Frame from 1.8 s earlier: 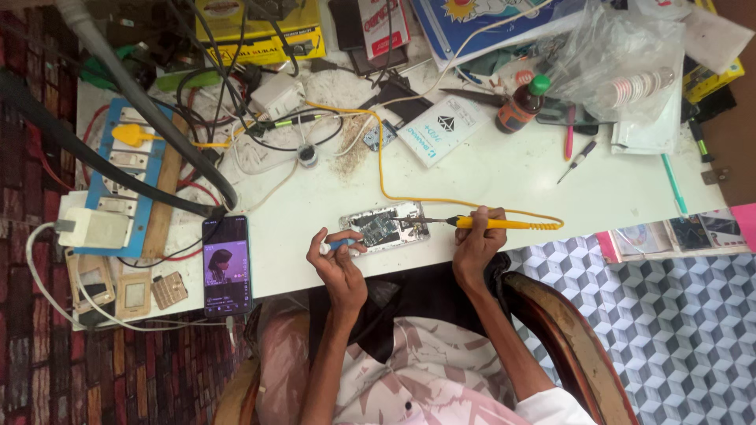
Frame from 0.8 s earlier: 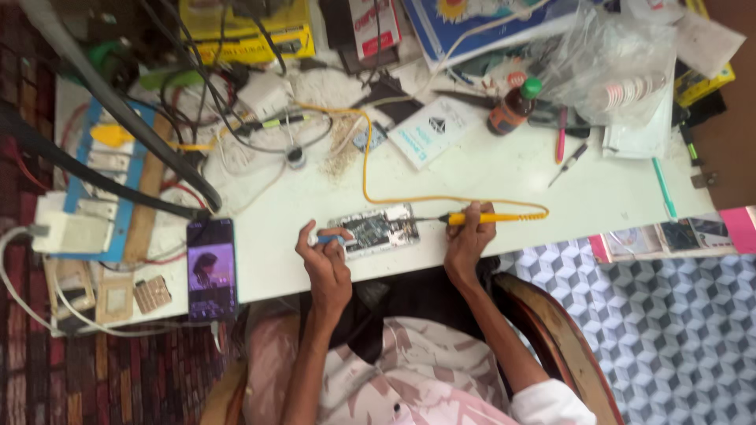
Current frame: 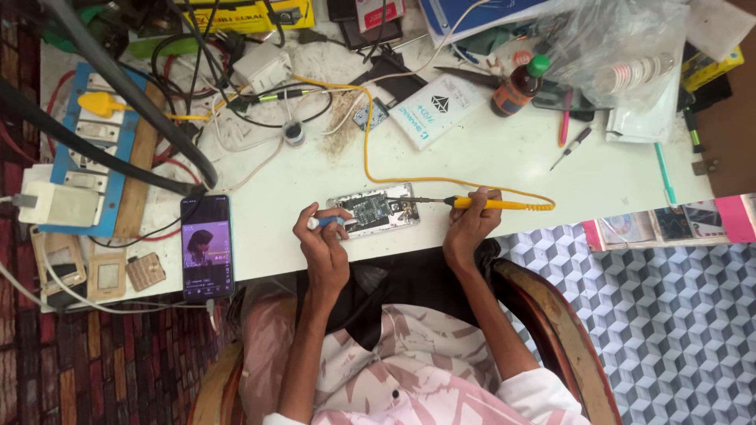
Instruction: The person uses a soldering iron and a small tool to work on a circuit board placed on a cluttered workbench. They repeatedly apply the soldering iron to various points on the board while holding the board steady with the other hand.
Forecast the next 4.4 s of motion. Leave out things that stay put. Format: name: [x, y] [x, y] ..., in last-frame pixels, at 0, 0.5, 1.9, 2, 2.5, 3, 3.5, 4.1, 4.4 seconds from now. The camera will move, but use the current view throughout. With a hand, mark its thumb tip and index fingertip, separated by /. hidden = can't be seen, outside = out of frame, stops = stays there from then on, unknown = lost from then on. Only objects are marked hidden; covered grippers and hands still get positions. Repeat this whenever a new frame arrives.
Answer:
left hand: [329, 220]/[319, 202] [334, 221]/[321, 204] [330, 218]/[314, 200] [329, 220]/[313, 203] [325, 219]/[311, 201] [319, 222]/[302, 206] [330, 220]/[317, 203] [334, 225]/[321, 211] [336, 225]/[322, 210]

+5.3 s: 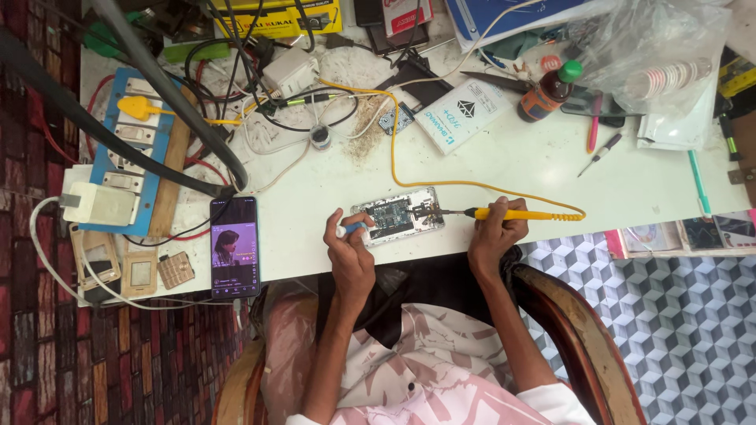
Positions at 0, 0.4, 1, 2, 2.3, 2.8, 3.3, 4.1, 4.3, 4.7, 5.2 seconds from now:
yellow soldering iron: [504, 214] [502, 217] [496, 201] [489, 193] [488, 198] [487, 192] [488, 191] [496, 195] [499, 202] [504, 218] [501, 209]
small blue screwdriver: [353, 227] [357, 222] [353, 222] [346, 221] [322, 246] [290, 278] [282, 268] [348, 226] [356, 222] [351, 219] [350, 215]
left hand: [358, 227]/[342, 208] [357, 223]/[343, 199] [355, 224]/[340, 201] [352, 222]/[337, 203] [322, 242]/[304, 227] [301, 271]/[219, 278] [293, 258]/[227, 267] [349, 222]/[342, 187] [352, 218]/[352, 189] [354, 213]/[354, 193] [355, 212]/[354, 195]
right hand: [503, 195]/[496, 211] [492, 196]/[487, 213] [456, 185]/[462, 204] [449, 181]/[457, 203] [446, 186]/[458, 207] [447, 181]/[457, 203] [450, 178]/[458, 201] [461, 181]/[466, 202] [464, 185]/[469, 207] [491, 196]/[487, 211] [503, 191]/[495, 199]

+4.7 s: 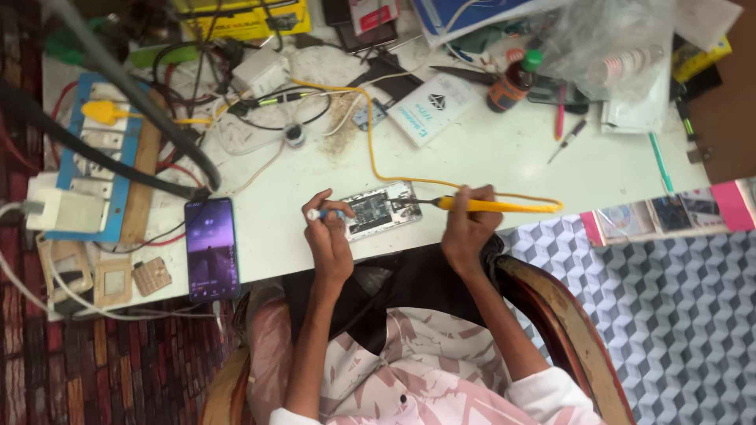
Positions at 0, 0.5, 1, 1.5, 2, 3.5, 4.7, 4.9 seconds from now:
left hand: [331, 208]/[331, 189] [333, 208]/[331, 191] [330, 210]/[330, 196] [328, 212]/[331, 201] [327, 212]/[332, 201] [328, 207]/[319, 179] [343, 209]/[322, 179] [342, 211]/[323, 183]
right hand: [465, 184]/[462, 200] [477, 181]/[470, 189] [484, 181]/[478, 196] [486, 193]/[475, 203] [483, 198]/[472, 207] [478, 190]/[470, 200] [484, 188]/[476, 198] [485, 187]/[476, 198]

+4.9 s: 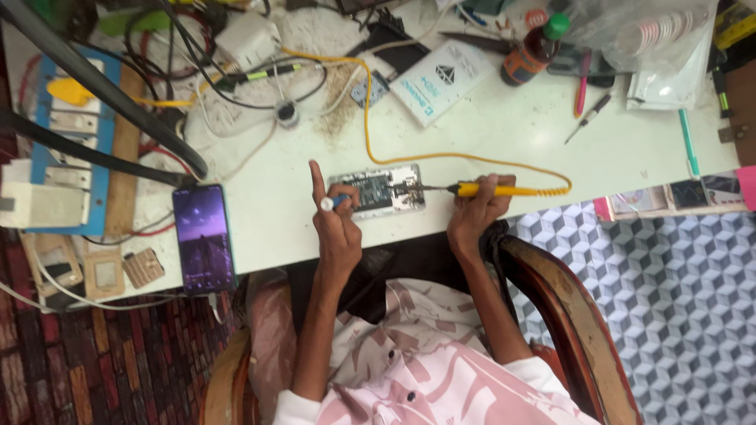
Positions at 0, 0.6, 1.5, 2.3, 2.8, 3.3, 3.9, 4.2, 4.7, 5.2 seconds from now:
small blue screwdriver: [337, 201] [326, 197] stops
left hand: [341, 197]/[320, 167] [330, 191]/[306, 159] [331, 192]/[311, 159] [329, 193]/[311, 160] stops
right hand: [496, 170]/[486, 181] [492, 170]/[484, 182] [454, 169]/[459, 183] [500, 159]/[492, 170] [493, 164]/[485, 176] [492, 165]/[482, 174] [492, 166]/[482, 175] [501, 165]/[488, 175] [494, 162]/[483, 175] [494, 160]/[484, 173]

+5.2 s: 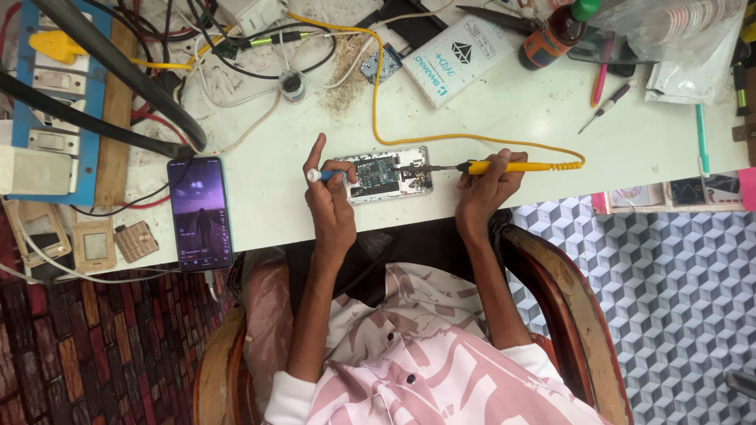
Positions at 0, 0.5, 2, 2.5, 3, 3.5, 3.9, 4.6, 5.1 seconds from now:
yellow soldering iron: [499, 168] [498, 168] [499, 165] [509, 160] [513, 163] [519, 150] [506, 163] [480, 175] [482, 182]
small blue screwdriver: [327, 175] [327, 174] [325, 173] [326, 173] [326, 172] [325, 180] [308, 187] [305, 182] [304, 178]
opened white phone with exposed circuit board: [385, 175] [385, 175] [385, 175] [385, 175] [383, 174] [381, 180] [366, 184] stops
left hand: [333, 171]/[322, 138] [333, 171]/[322, 137] [330, 169]/[324, 136] [330, 169]/[326, 139] [329, 167]/[329, 139] [331, 177]/[334, 158] [312, 182]/[313, 162] [311, 176]/[309, 149] [307, 174]/[310, 150]
right hand: [508, 146]/[495, 160] [506, 146]/[494, 158] [512, 143]/[498, 157] [526, 148]/[501, 146] [529, 148]/[511, 150] [540, 143]/[512, 148] [521, 146]/[497, 159] [482, 151]/[464, 169] [487, 160]/[468, 178]

